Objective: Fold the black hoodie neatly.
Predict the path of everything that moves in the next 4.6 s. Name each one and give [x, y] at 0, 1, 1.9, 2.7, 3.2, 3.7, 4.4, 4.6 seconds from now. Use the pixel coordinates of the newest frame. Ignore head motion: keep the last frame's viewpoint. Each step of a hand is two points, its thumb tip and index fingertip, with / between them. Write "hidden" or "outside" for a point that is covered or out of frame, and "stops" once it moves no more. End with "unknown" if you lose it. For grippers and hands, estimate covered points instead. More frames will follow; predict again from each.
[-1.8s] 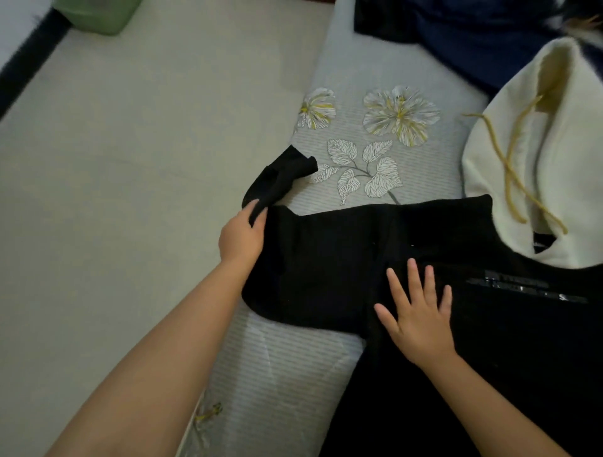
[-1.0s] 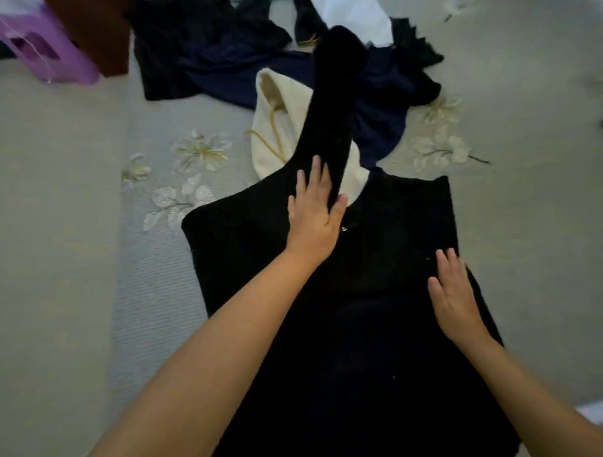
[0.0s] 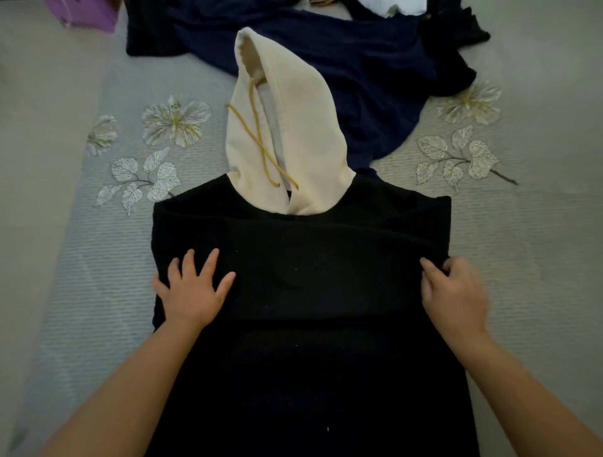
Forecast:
black hoodie with cream hood: [306, 316] [291, 272] [286, 286] [303, 349] [300, 345] [303, 339] [297, 366] [294, 386]
left hand: [228, 270]/[209, 245] [240, 181]/[233, 168] [185, 170]/[165, 130] [267, 350]/[277, 325] outside/[303, 396] outside outside outside
right hand: [423, 273]/[424, 267] [310, 106]/[328, 95] [252, 177]/[261, 161] [316, 358]/[318, 320] [356, 428]/[340, 368] outside outside outside

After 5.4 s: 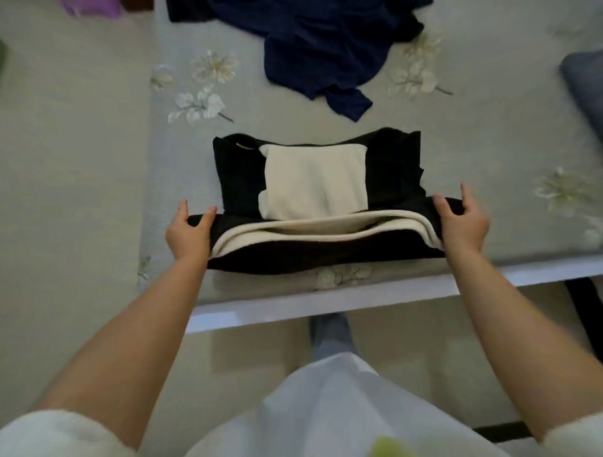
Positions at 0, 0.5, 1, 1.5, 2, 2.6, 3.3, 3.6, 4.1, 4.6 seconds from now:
black hoodie with cream hood: [320, 207] [321, 139] [318, 147] [320, 144] [310, 159] [326, 151] outside outside outside outside
left hand: [210, 205]/[180, 197] [200, 133]/[189, 150] [297, 161]/[286, 147] [267, 158]/[253, 152] [238, 186]/[219, 172] [266, 171]/[243, 144] [576, 119]/[569, 59] outside outside outside
right hand: [435, 193]/[462, 183] [414, 123]/[418, 136] [394, 137]/[408, 119] [397, 143]/[420, 132] [385, 183]/[405, 167] [394, 180]/[430, 157] outside outside outside outside

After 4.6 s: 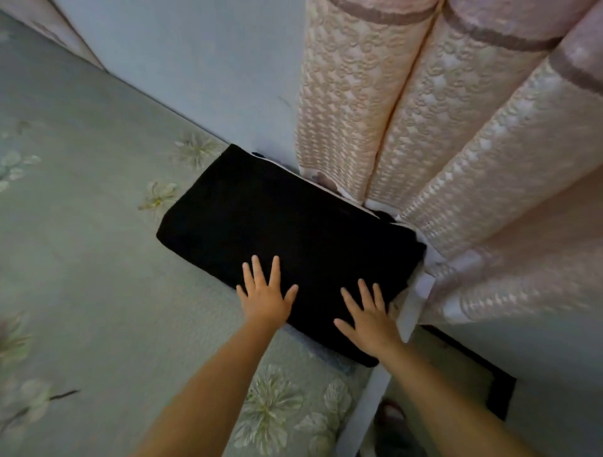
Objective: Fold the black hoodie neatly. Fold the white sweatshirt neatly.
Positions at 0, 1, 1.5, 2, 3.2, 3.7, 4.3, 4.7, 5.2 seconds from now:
black hoodie with cream hood: [292, 247] [281, 279] stops
left hand: [297, 284]/[274, 255] outside unknown
right hand: [335, 313]/[345, 282] outside unknown

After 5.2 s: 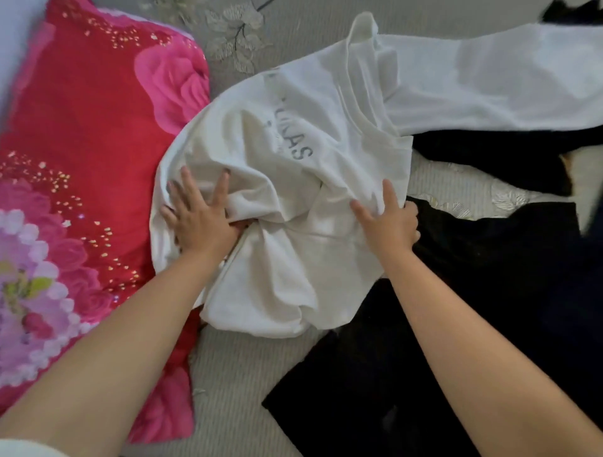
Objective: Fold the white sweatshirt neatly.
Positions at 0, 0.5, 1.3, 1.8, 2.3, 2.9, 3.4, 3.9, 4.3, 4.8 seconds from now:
white printed sweatshirt: [297, 203] [401, 244] [491, 352] [522, 392] outside hidden hidden hidden outside [431, 222]
left hand: [246, 216]/[221, 170] [347, 275]/[324, 224] [550, 222]/[560, 186] [582, 239]/[558, 208] outside unknown
right hand: [355, 196]/[385, 177] [533, 302]/[574, 288] outside outside unknown

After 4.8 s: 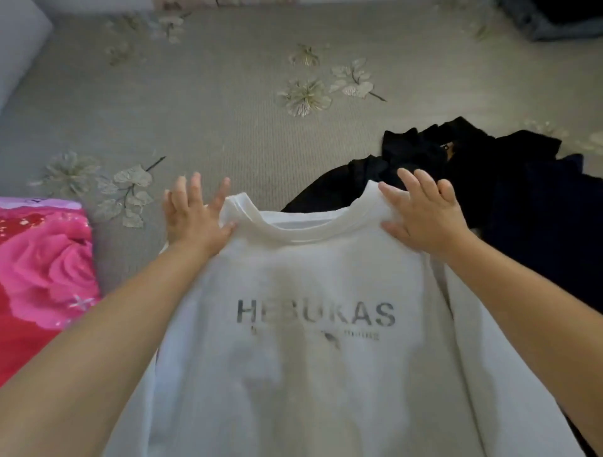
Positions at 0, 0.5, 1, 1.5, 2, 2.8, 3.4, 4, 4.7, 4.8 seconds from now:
white printed sweatshirt: [316, 363] [312, 389] [303, 426] [362, 445] [436, 404] [526, 369] [464, 391] [321, 455] [321, 427] [315, 434]
left hand: [239, 213]/[224, 177] [332, 298]/[308, 255] [424, 380]/[402, 329] [499, 399]/[442, 350] [535, 364]/[512, 319] outside outside outside/[137, 440] outside outside
right hand: [378, 212]/[384, 183] [379, 262]/[382, 234] outside outside outside outside outside [340, 337]/[394, 272] [174, 379]/[188, 343] [163, 366]/[178, 340]

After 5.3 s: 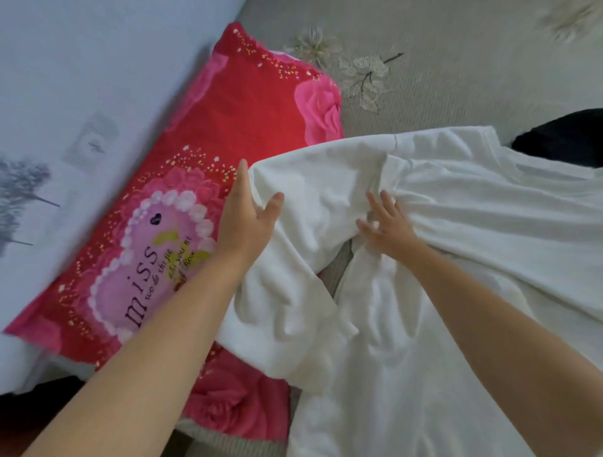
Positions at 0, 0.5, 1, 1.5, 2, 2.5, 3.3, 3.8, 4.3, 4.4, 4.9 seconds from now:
white printed sweatshirt: [462, 302] [466, 322] [511, 347] [494, 323] [465, 319] [471, 316] [457, 332] [459, 324] [475, 332] [481, 352] outside
left hand: [272, 187]/[235, 155] [262, 263]/[233, 223] [598, 260]/[554, 204] [499, 224]/[487, 191] [460, 159]/[434, 146] [445, 168]/[437, 139] [358, 248]/[377, 211] [350, 387]/[320, 351] [332, 455]/[296, 405] outside/[275, 411] outside
right hand: [353, 221]/[368, 191] [308, 300]/[331, 271] outside outside outside outside outside outside outside outside outside

